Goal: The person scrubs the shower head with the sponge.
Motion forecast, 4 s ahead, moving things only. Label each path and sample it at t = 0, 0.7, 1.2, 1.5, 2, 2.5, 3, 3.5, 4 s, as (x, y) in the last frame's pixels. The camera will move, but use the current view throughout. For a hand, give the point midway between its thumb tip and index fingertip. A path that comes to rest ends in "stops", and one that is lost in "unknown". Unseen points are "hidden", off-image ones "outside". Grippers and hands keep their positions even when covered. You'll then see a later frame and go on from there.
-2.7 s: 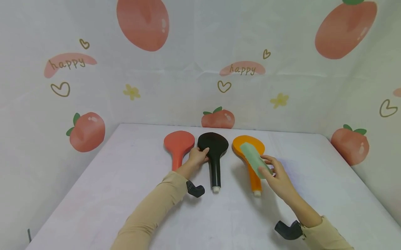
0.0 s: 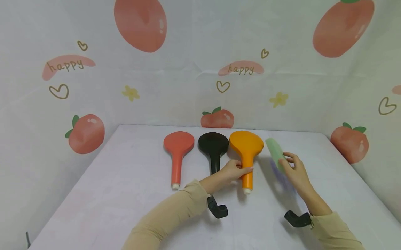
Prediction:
orange shower head: (247, 153) (230, 156) (214, 166) (214, 170) (210, 165) (210, 164) (213, 164) stops
green sponge: (276, 154) (255, 147) (225, 159) (218, 166) (235, 153) (223, 164) (234, 151) (238, 144) (227, 154)
left hand: (249, 171) (230, 183) (217, 193) (215, 194) (213, 194) (214, 192) (215, 194) stops
right hand: (283, 156) (259, 153) (229, 172) (222, 182) (236, 167) (227, 179) (234, 164) (238, 156) (230, 167)

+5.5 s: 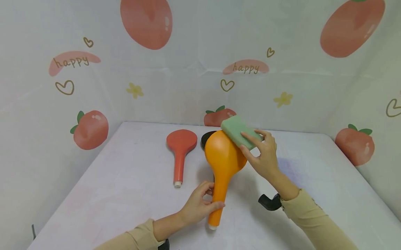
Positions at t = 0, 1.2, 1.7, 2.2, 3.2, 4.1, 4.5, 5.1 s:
orange shower head: (224, 166) (222, 173) (221, 176) (219, 169) (218, 168) stops
green sponge: (241, 133) (219, 156) (218, 160) (226, 155) (243, 146) (231, 156) (239, 145) (238, 147)
right hand: (240, 142) (224, 168) (221, 173) (228, 169) (242, 158) (235, 170) (242, 157) (241, 159)

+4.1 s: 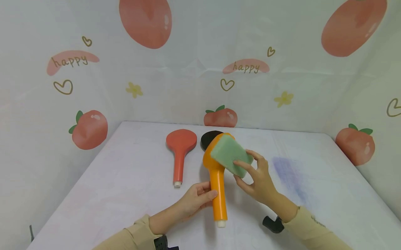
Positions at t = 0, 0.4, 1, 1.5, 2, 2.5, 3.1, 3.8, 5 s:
orange shower head: (216, 168) (218, 167) (217, 165) (220, 164) (219, 161) (224, 161) (228, 164) (227, 160) (226, 161)
green sponge: (231, 156) (239, 144) (238, 147) (246, 138) (247, 140) (253, 137) (253, 135) stops
left hand: (219, 192) (219, 194) (218, 194) (218, 193) (217, 191) (216, 192) (214, 192) (208, 186) (204, 184)
right hand: (235, 170) (242, 157) (241, 159) (250, 149) (253, 149) (262, 143) (264, 138) (266, 136) (261, 138)

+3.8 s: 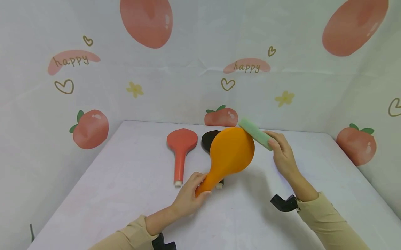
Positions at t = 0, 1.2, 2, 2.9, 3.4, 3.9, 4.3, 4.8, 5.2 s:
orange shower head: (227, 160) (227, 160) (227, 162) (225, 166) (222, 172) (225, 166) (225, 167) (220, 161) (213, 153)
green sponge: (256, 134) (257, 134) (247, 135) (238, 142) (224, 155) (218, 161) (219, 157) (232, 149) (243, 144)
right hand: (267, 136) (262, 137) (250, 141) (237, 151) (225, 165) (217, 177) (220, 173) (235, 163) (246, 158)

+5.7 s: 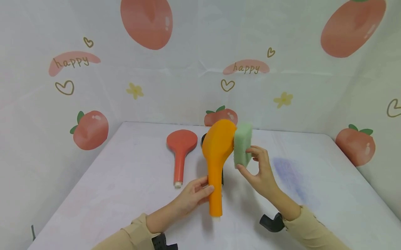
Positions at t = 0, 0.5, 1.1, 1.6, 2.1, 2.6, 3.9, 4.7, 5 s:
orange shower head: (217, 155) (217, 161) (217, 168) (218, 174) (219, 168) (219, 167) (218, 166) (215, 163) (212, 164)
green sponge: (242, 146) (237, 147) (224, 152) (218, 153) (225, 147) (229, 145) (231, 148) (229, 156) (226, 162)
left hand: (215, 183) (220, 188) (224, 194) (224, 192) (222, 193) (221, 194) (220, 193) (216, 184) (215, 182)
right hand: (242, 161) (234, 163) (226, 168) (222, 169) (225, 160) (228, 158) (232, 161) (230, 168) (229, 175)

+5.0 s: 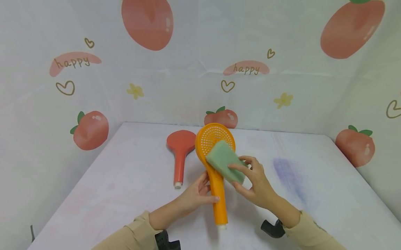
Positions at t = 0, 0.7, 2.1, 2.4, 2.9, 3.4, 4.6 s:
orange shower head: (212, 164) (212, 155) (212, 160) (208, 159) (208, 158) (205, 156) (204, 157)
green sponge: (226, 162) (228, 176) (225, 180) (224, 195) (226, 181) (229, 187) (224, 189)
left hand: (215, 183) (213, 176) (205, 165) (201, 161) (200, 160) (198, 158) (196, 158)
right hand: (229, 176) (232, 190) (228, 190) (229, 205) (231, 193) (233, 199) (230, 199)

